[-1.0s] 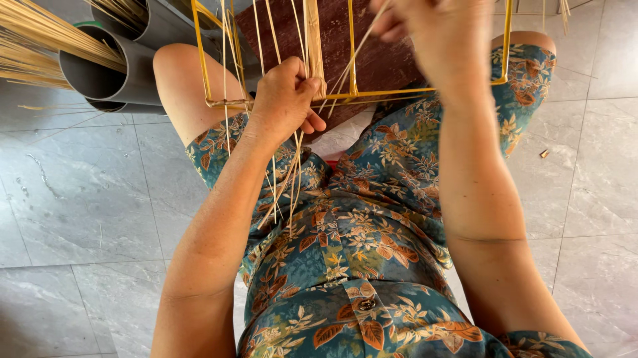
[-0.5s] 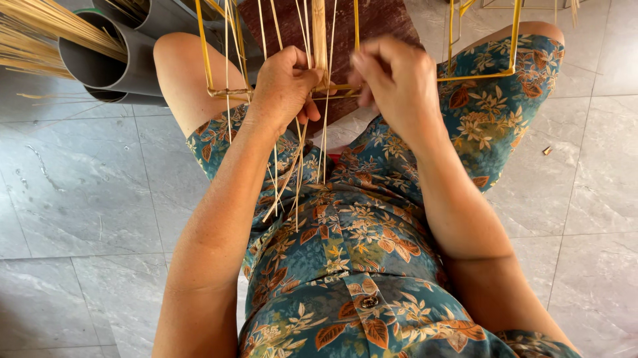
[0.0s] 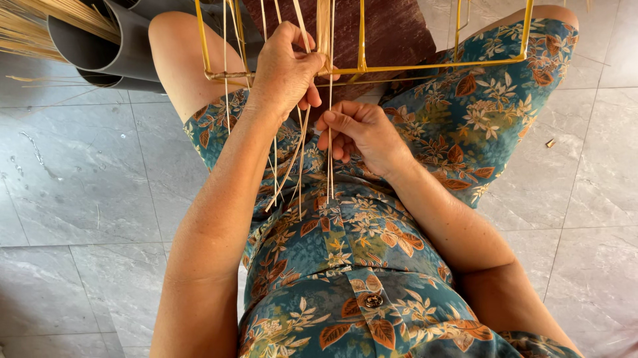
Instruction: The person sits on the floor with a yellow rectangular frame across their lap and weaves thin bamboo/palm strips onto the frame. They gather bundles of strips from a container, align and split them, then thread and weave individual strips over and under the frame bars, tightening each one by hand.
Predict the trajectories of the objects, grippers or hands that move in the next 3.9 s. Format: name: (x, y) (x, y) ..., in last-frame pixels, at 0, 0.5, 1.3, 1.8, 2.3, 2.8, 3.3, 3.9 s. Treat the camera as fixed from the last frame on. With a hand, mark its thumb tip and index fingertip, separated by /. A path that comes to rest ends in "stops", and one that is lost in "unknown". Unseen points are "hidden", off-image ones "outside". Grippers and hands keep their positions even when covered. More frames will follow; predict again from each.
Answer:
yellow rectangular wire frame: (363, 34) (363, 48) (364, 24) (364, 23) (365, 17) (363, 19) (364, 10) outside
wide flat palm leaf strip: (324, 25) (325, 45) (321, 7) (326, 95) outside (342, 88) (414, 137) outside
thin bamboo strip: (331, 99) (332, 108) (330, 95) (331, 99) (333, 99) (330, 106) (328, 91) (328, 46)
left hand: (319, 51)/(310, 44) (320, 52)/(311, 45) (322, 56)/(331, 56) (330, 50)/(334, 63) (342, 59)/(326, 58) (335, 63)/(334, 79) (327, 77)/(324, 44) (349, 59)/(347, 70)
right hand: (330, 111)/(325, 126) (334, 121)/(333, 142) (329, 95)/(340, 51) (346, 85)/(336, 97) (411, 3)/(362, 26) (345, 108)/(350, 97) (361, 82)/(354, 86) outside

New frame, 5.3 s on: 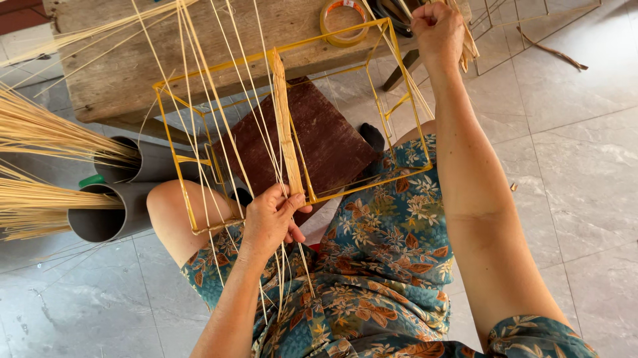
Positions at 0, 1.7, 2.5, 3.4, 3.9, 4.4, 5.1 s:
yellow rectangular wire frame: (294, 124) (302, 164) (309, 180) (308, 175) (307, 162) stops
wide flat palm leaf strip: (286, 124) (285, 164) (292, 179) (286, 170) (294, 193) (302, 213) (334, 212)
thin bamboo strip: (282, 184) (292, 223) (297, 236) (296, 233) (295, 226) stops
thin bamboo strip: (407, 70) hidden (308, 219) stops
left hand: (301, 195)/(302, 200) (296, 191)/(296, 195) (296, 191)/(288, 188) (293, 191)/(296, 183) (295, 195)/(304, 193) (300, 191)/(304, 195) (276, 194)/(274, 188)

